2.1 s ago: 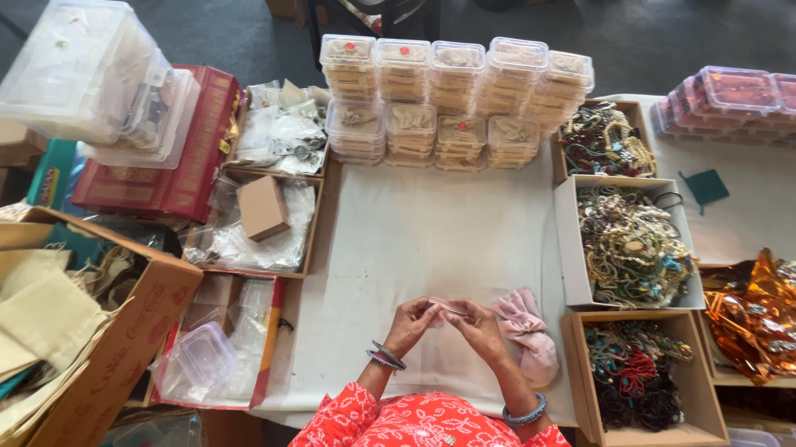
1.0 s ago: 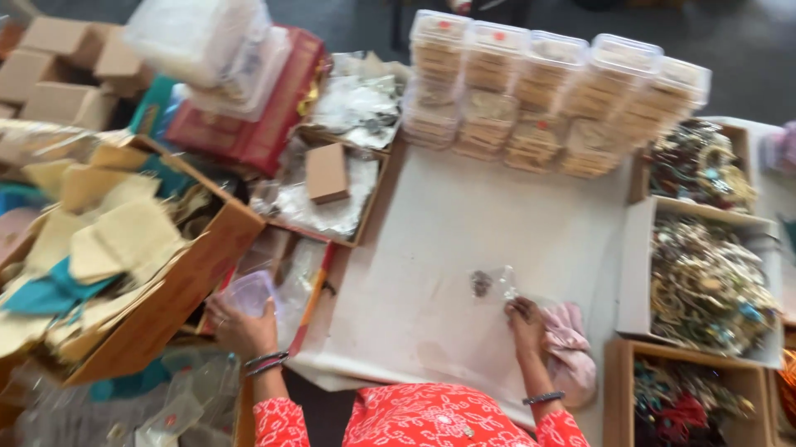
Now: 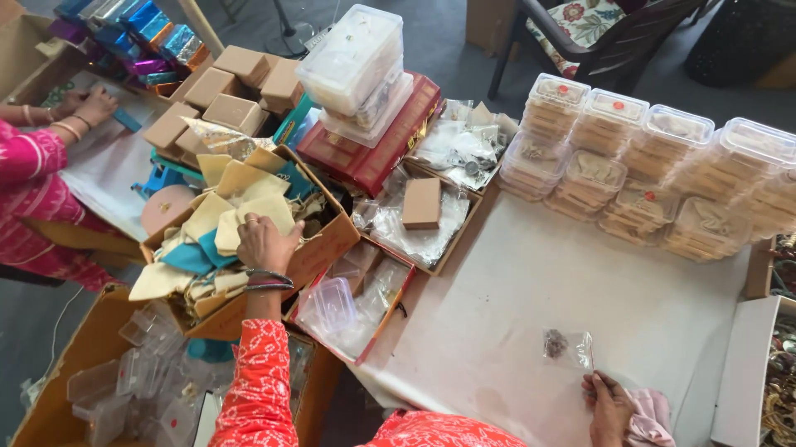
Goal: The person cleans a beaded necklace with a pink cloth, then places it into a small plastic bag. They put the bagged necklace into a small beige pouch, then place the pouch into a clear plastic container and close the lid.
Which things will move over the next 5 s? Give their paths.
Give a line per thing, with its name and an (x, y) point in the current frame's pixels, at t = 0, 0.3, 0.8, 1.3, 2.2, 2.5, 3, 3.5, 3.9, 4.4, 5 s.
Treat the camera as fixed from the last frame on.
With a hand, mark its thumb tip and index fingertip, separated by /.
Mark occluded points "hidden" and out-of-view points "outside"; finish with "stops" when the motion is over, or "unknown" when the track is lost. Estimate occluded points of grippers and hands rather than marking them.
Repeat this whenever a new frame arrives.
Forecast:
beige drawstring pouch: (267, 216) (279, 206) (266, 204) (297, 223) (522, 330) (537, 339) (556, 343) (565, 365) (551, 363) (545, 359) (555, 370)
left hand: (300, 224)/(267, 225) (301, 216)/(284, 223) (284, 215)/(278, 217) (292, 235)/(295, 238) (517, 337)/(513, 335) (537, 354)/(532, 349) (558, 359)/(547, 362) (558, 411)/(574, 327) (546, 382)/(560, 321) (537, 373)/(554, 325) (549, 386)/(566, 326)
right hand: (596, 374)/(596, 369) (604, 378)/(605, 375) (601, 382)/(603, 378) (596, 380)/(602, 377) (532, 346)/(516, 344) (538, 355)/(537, 346) (563, 368)/(572, 352) (566, 367)/(563, 359) (563, 368)/(566, 362) (600, 368)/(605, 365) (604, 364)/(612, 364)

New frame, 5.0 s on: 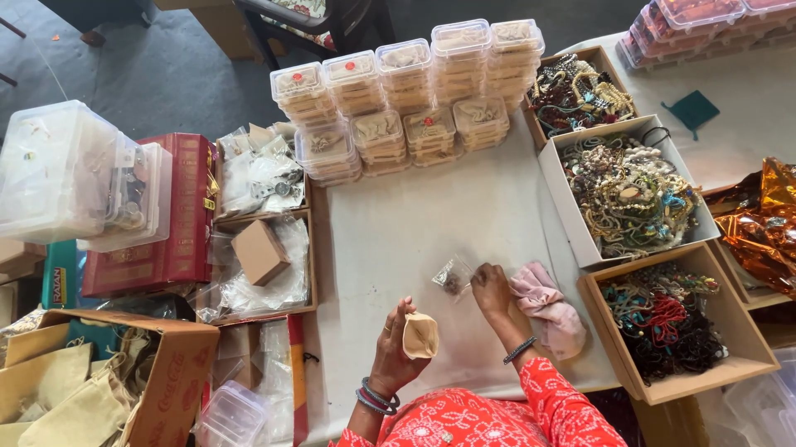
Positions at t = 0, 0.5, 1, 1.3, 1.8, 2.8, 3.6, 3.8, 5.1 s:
small clear plastic bag with beaded necklace: (453, 277) (452, 286) (453, 289) (454, 292) (438, 311) hidden hidden hidden hidden
beige drawstring pouch: (419, 337) (416, 325) (419, 318) (421, 311) (427, 318) (428, 334) (422, 334) (427, 333) (420, 317)
left hand: (431, 347)/(402, 297) (425, 336)/(395, 292) (425, 331)/(397, 286) (425, 324)/(400, 280) (429, 330)/(418, 281) (425, 317)/(428, 313) (426, 320)/(431, 315) (419, 318)/(423, 313) (391, 306)/(387, 290)
right hand: (474, 277)/(479, 273) (456, 302)/(458, 290) (452, 295)/(459, 290) (456, 297)/(458, 287) (434, 314)/(427, 302) (438, 318)/(438, 312) (438, 320)/(440, 317) (437, 312)/(441, 310) (432, 320)/(432, 312)

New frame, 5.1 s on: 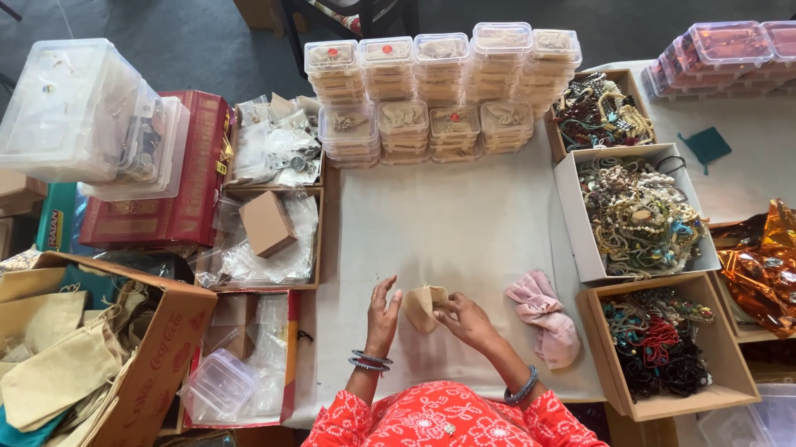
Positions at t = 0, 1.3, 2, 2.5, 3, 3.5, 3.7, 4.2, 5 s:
beige drawstring pouch: (424, 308) (437, 301) (446, 306) (435, 307) (435, 310) (456, 276) (452, 275) (465, 267) (465, 267)
small clear plastic container with hinged lid: (223, 384) (223, 384) (223, 384) (223, 384) (223, 384) (223, 384) (223, 384) (217, 385) (354, 329)
left hand: (398, 293)/(395, 276) (419, 300)/(417, 304) (427, 297)/(427, 293) (424, 296)/(426, 296) (404, 283)/(406, 285) (375, 311)/(374, 303) (350, 340)/(351, 333) (208, 404)/(196, 405) (336, 354)/(341, 313)
right hand: (436, 312)/(437, 305) (455, 306)/(446, 298) (475, 294)/(470, 286) (427, 309)/(430, 281) (435, 299)/(442, 299) (483, 255)/(486, 249) (471, 264)/(482, 243) (451, 282)/(456, 255) (426, 293)/(422, 278)

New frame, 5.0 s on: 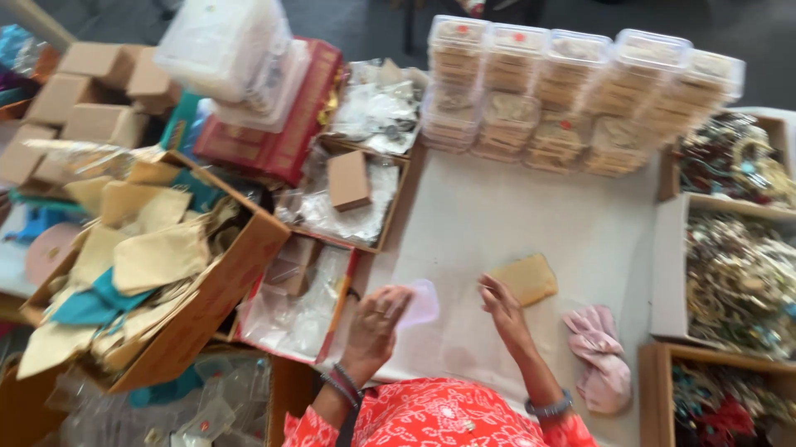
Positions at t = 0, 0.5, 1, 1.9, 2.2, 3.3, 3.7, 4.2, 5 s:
small clear plastic container with hinged lid: (414, 304) (494, 276) (476, 254) (496, 277) (490, 262) (488, 261) (489, 257) (484, 264) (500, 279)
pink cloth: (598, 358) (598, 358) (598, 358) (556, 293) (519, 268) (492, 275) (490, 293) (520, 290) (535, 254)
left hand: (387, 322)/(405, 285) (457, 284)/(454, 247) (463, 252)/(465, 244) (482, 264)/(488, 255) (477, 261)/(497, 259) (478, 258)/(491, 249) (480, 248)/(489, 249) (476, 247)/(486, 247) (484, 263)/(500, 256)
right hand: (486, 293)/(485, 277) (507, 286)/(505, 276) (497, 290)/(508, 279) (551, 298)/(564, 279) (489, 302)/(499, 269) (479, 289)/(483, 281) (481, 299)/(487, 283) (534, 291)/(528, 281) (506, 275)/(520, 257)

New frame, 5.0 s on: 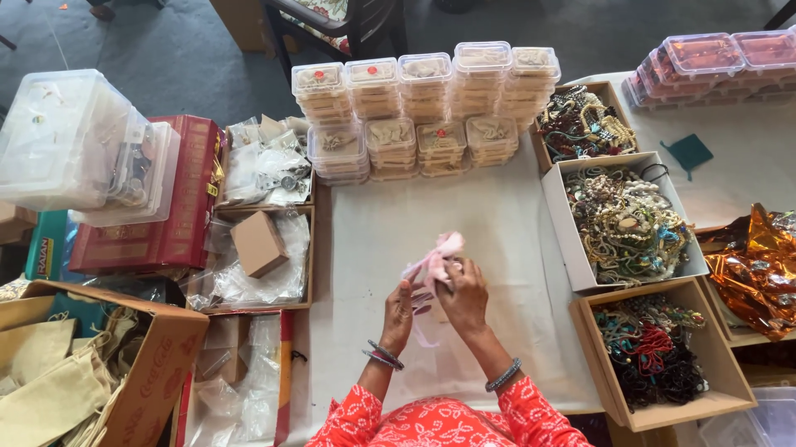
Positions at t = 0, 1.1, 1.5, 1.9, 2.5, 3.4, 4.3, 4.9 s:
small clear plastic container with hinged lid: (422, 292) (404, 284) (412, 272) (425, 277) (383, 275) (428, 295) (424, 293) (414, 294)
pink cloth: (438, 261) (472, 272) (424, 291) (426, 300) (462, 300) (460, 294) (467, 300) (436, 289)
left hand: (403, 282)/(420, 269) (381, 273)/(383, 256) (400, 276)/(406, 259) (418, 282)/(420, 270) (356, 277)/(367, 267) (405, 279)/(420, 277) (404, 275)/(413, 272) (423, 299)/(430, 291)
right hand: (427, 286)/(434, 266) (484, 276)/(480, 269) (413, 318)/(418, 295) (419, 302)/(423, 282) (467, 304)/(463, 291) (466, 288)/(456, 277) (463, 308)/(462, 302) (441, 305)/(444, 288)

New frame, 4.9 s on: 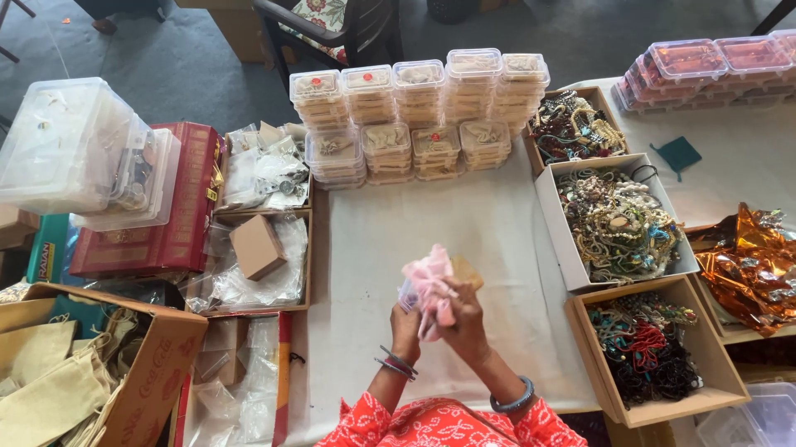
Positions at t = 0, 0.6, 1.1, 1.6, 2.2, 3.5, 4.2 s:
small clear plastic container with hinged lid: (412, 296) (412, 294) (394, 298) (390, 306) (376, 312) (410, 291) (402, 282)
pink cloth: (432, 288) (437, 285) (469, 311) (411, 269) (379, 294) (433, 267) (435, 268)
left hand: (420, 301)/(427, 292) (414, 291)/(424, 286) (394, 318)/(388, 280) (397, 327)/(359, 288) (390, 329)/(347, 290) (399, 301)/(396, 295) (374, 285)/(408, 291)
right hand: (437, 304)/(440, 287) (435, 303)/(430, 288) (469, 308)/(469, 305) (404, 282)/(416, 259) (388, 310)/(375, 296) (434, 275)/(434, 274) (431, 290)/(437, 269)

